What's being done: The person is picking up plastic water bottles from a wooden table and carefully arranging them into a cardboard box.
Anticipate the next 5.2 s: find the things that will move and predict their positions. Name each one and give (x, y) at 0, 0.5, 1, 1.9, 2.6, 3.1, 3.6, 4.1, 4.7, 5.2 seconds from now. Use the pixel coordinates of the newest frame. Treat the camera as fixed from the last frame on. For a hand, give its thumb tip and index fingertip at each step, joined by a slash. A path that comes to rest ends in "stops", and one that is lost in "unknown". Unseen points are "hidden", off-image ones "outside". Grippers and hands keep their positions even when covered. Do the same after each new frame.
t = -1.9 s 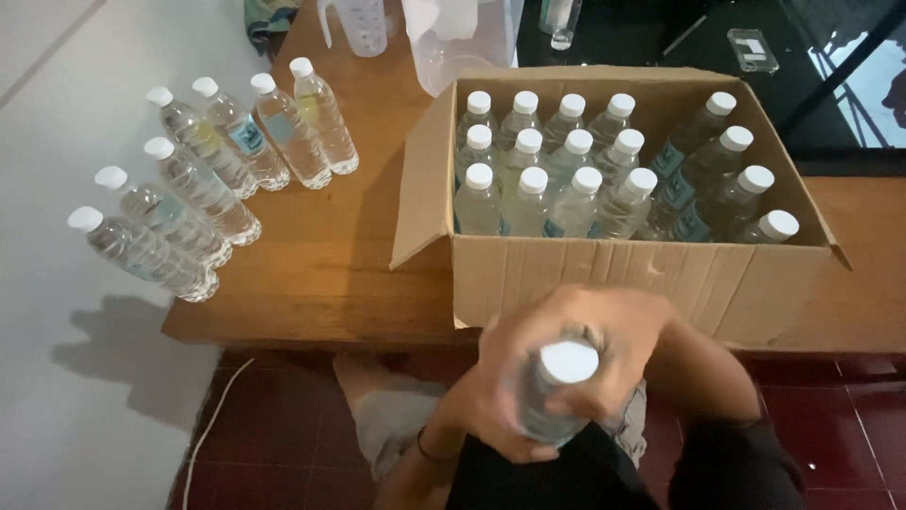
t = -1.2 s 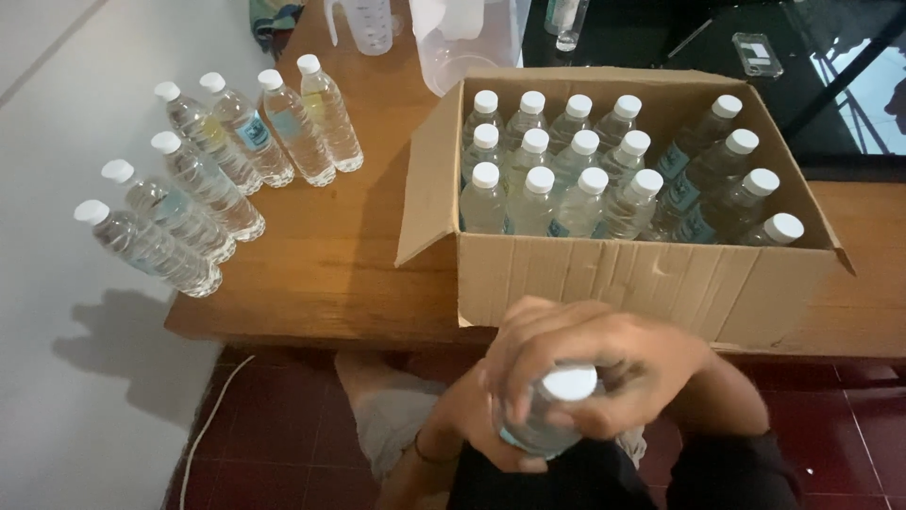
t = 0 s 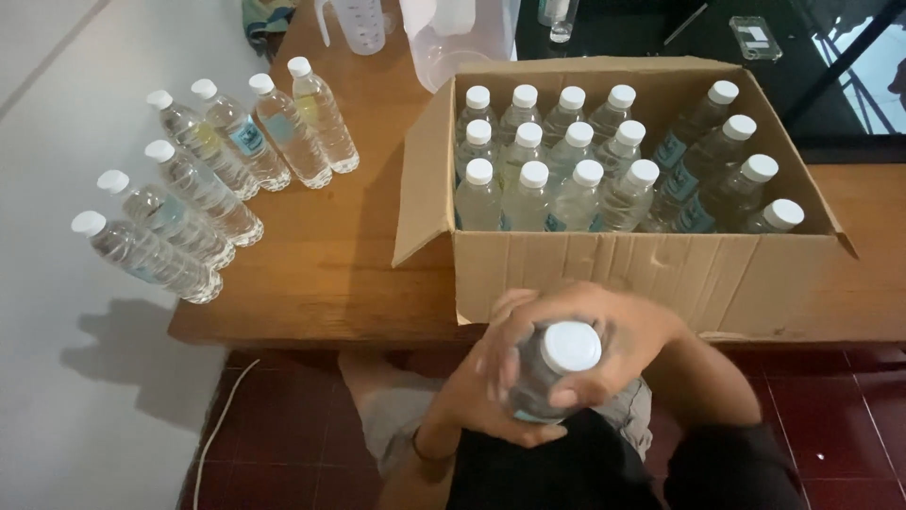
clear water bottle with white cap and blue label: (545, 377) (539, 333) (509, 313) (516, 325) (515, 318) (510, 336) (511, 348) (517, 317) (494, 330) (517, 303)
left hand: (560, 425)/(550, 308) (568, 372)/(520, 280) (542, 351)/(511, 293) (486, 336)/(494, 272) (518, 333)/(487, 264) (503, 338)/(494, 285) (468, 325)/(504, 295) (549, 337)/(495, 253) (441, 323)/(504, 268) (499, 308)/(468, 240)
right hand: (550, 398)/(507, 374) (524, 295)/(512, 277) (534, 350)/(546, 256) (550, 370)/(535, 303) (542, 354)/(537, 293) (552, 356)/(513, 315) (562, 329)/(513, 303) (560, 353)/(530, 313) (535, 387)/(511, 316) (544, 360)/(547, 301)

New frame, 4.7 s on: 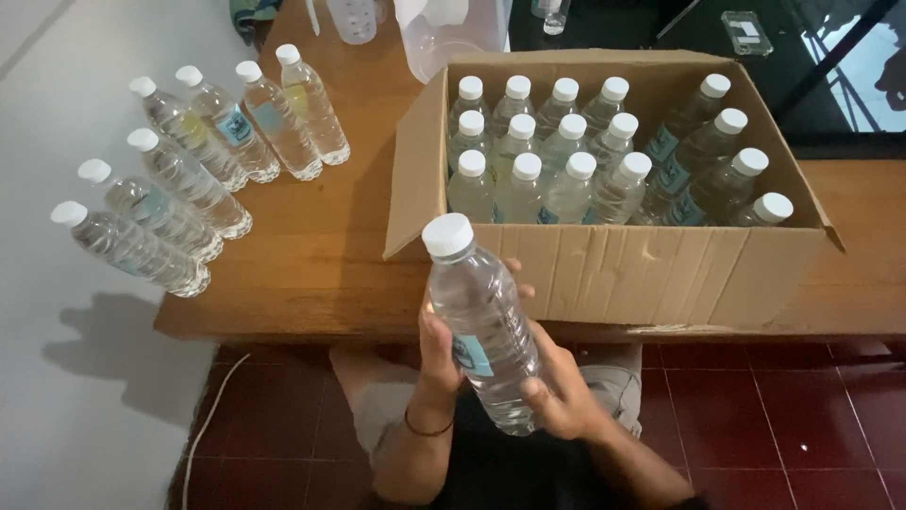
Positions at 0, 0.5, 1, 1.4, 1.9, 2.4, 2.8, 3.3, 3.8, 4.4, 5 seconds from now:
clear water bottle with white cap and blue label: (484, 326) (507, 299) (487, 302) (498, 278) (489, 287) (501, 267) (488, 276) (489, 273) (491, 275) (504, 295) (526, 312)
left hand: (431, 319)/(495, 264) (489, 304)/(459, 235) (486, 308)/(474, 248) (488, 290)/(460, 217) (512, 302)/(486, 242) (542, 301)/(481, 213) (478, 284)/(470, 223) (438, 262)/(504, 236) (495, 280)/(478, 226) (465, 297)/(470, 239) (576, 366)/(503, 255)
right hand: (526, 382)/(502, 312) (534, 356)/(538, 296) (530, 356)/(521, 294) (523, 358)/(521, 290) (535, 358)/(527, 293) (562, 339)/(544, 284) (534, 358)/(518, 294) (530, 345)/(513, 288) (564, 316)/(534, 290) (542, 299)/(536, 233) (524, 292)/(499, 207)

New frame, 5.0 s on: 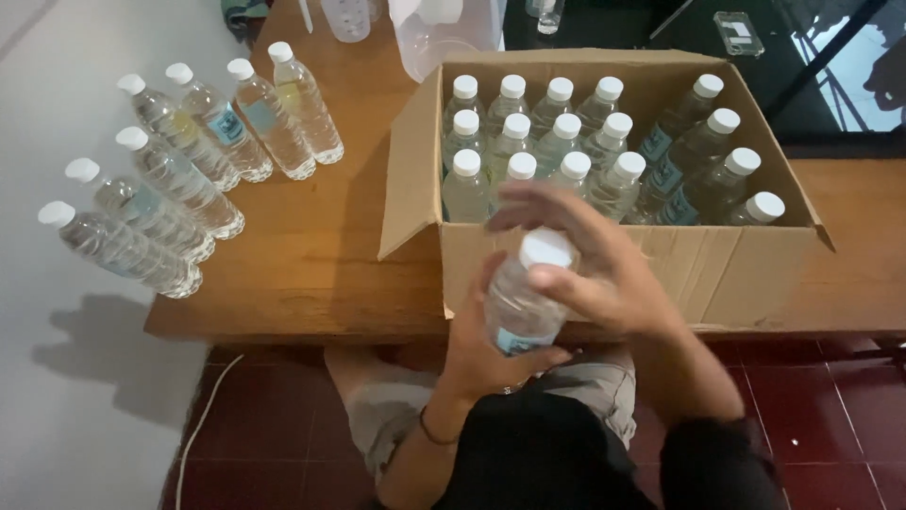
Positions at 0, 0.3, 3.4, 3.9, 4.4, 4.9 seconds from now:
clear water bottle with white cap and blue label: (525, 309) (542, 354) (661, 91) (647, 119) (643, 127) hidden
left hand: (575, 363)/(502, 252) (577, 395)/(538, 283) (551, 228)/(546, 222) (551, 231)/(548, 222) (550, 236)/(550, 222) (540, 246)/(545, 231)
right hand: (525, 288)/(499, 204) (505, 290)/(489, 301) (666, 31)/outside (650, 75)/(684, 67) (635, 90)/(673, 88) (609, 79)/(627, 77)

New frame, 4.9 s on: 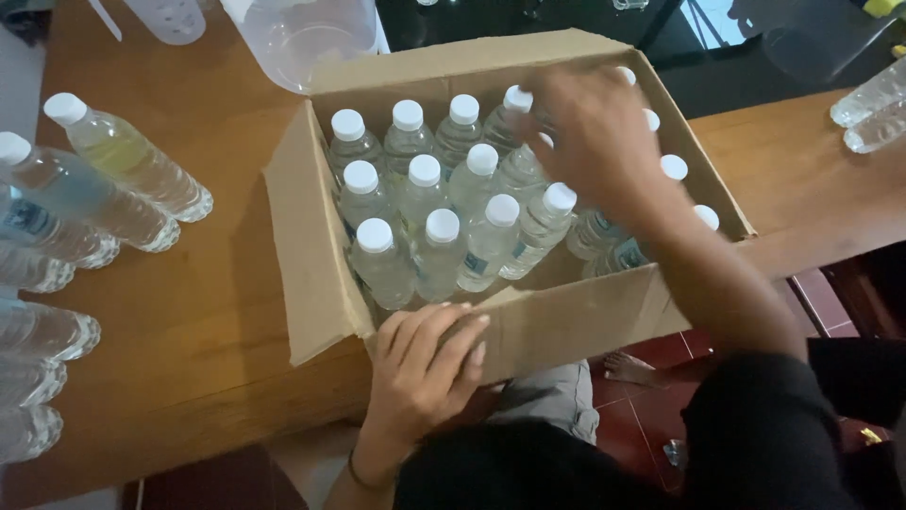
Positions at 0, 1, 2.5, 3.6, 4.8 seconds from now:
clear water bottle with white cap and blue label: (23, 433) (23, 433) outside (169, 244) (462, 129)
left hand: (479, 342)/(481, 320) (61, 506)/(39, 493) outside (68, 447)/(54, 344) (441, 113)/(457, 59)
right hand: (513, 110)/(533, 104) (361, 295)/(352, 277) (447, 231)/(429, 205) (280, 438)/(243, 307) (495, 112)/(470, 36)

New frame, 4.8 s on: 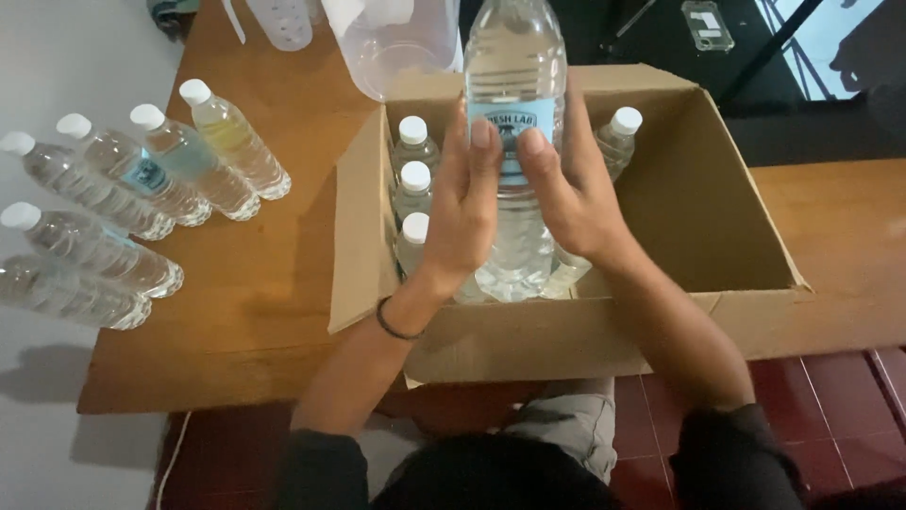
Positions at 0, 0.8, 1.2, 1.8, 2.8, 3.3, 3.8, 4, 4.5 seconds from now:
left hand: (483, 128)/(508, 85) (491, 134)/(473, 77) (464, 135)/(473, 90) (490, 136)/(496, 98) (482, 136)/(496, 102) (492, 133)/(500, 100) (485, 135)/(498, 113) (475, 139)/(484, 92) (485, 130)/(492, 94)
right hand: (531, 133)/(522, 67) (552, 123)/(518, 88) (548, 114)/(492, 106) (532, 119)/(500, 112) (528, 121)/(501, 118) (516, 130)/(496, 100) (536, 128)/(504, 93) (542, 145)/(530, 96) (508, 131)/(510, 74)

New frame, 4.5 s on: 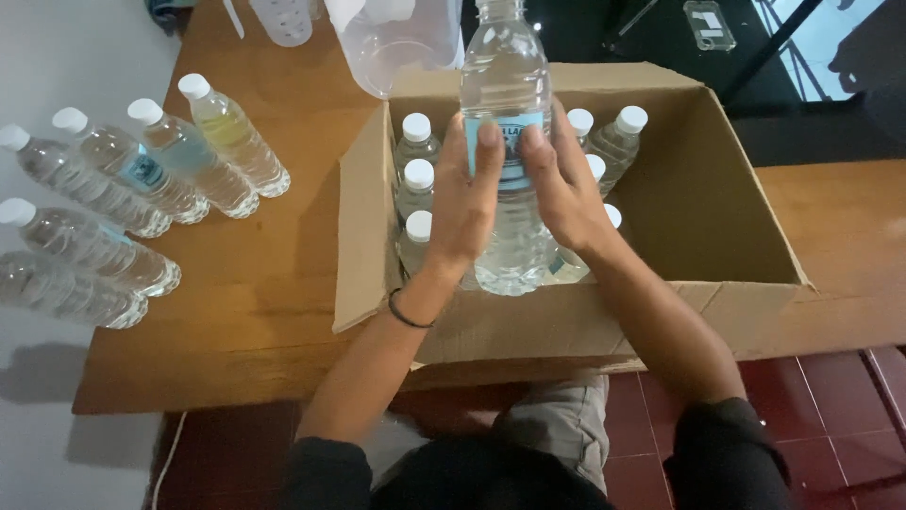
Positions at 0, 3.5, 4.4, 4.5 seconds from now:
clear water bottle with white cap and blue label: (507, 149) (695, 137) (656, 163) (656, 161)
left hand: (493, 129)/(498, 92) (515, 319)/(518, 291) (508, 313)/(514, 291) (508, 317)/(511, 295)
right hand: (516, 131)/(518, 72) (722, 73)/(750, 56) (678, 136)/(679, 108) (675, 136)/(673, 114)

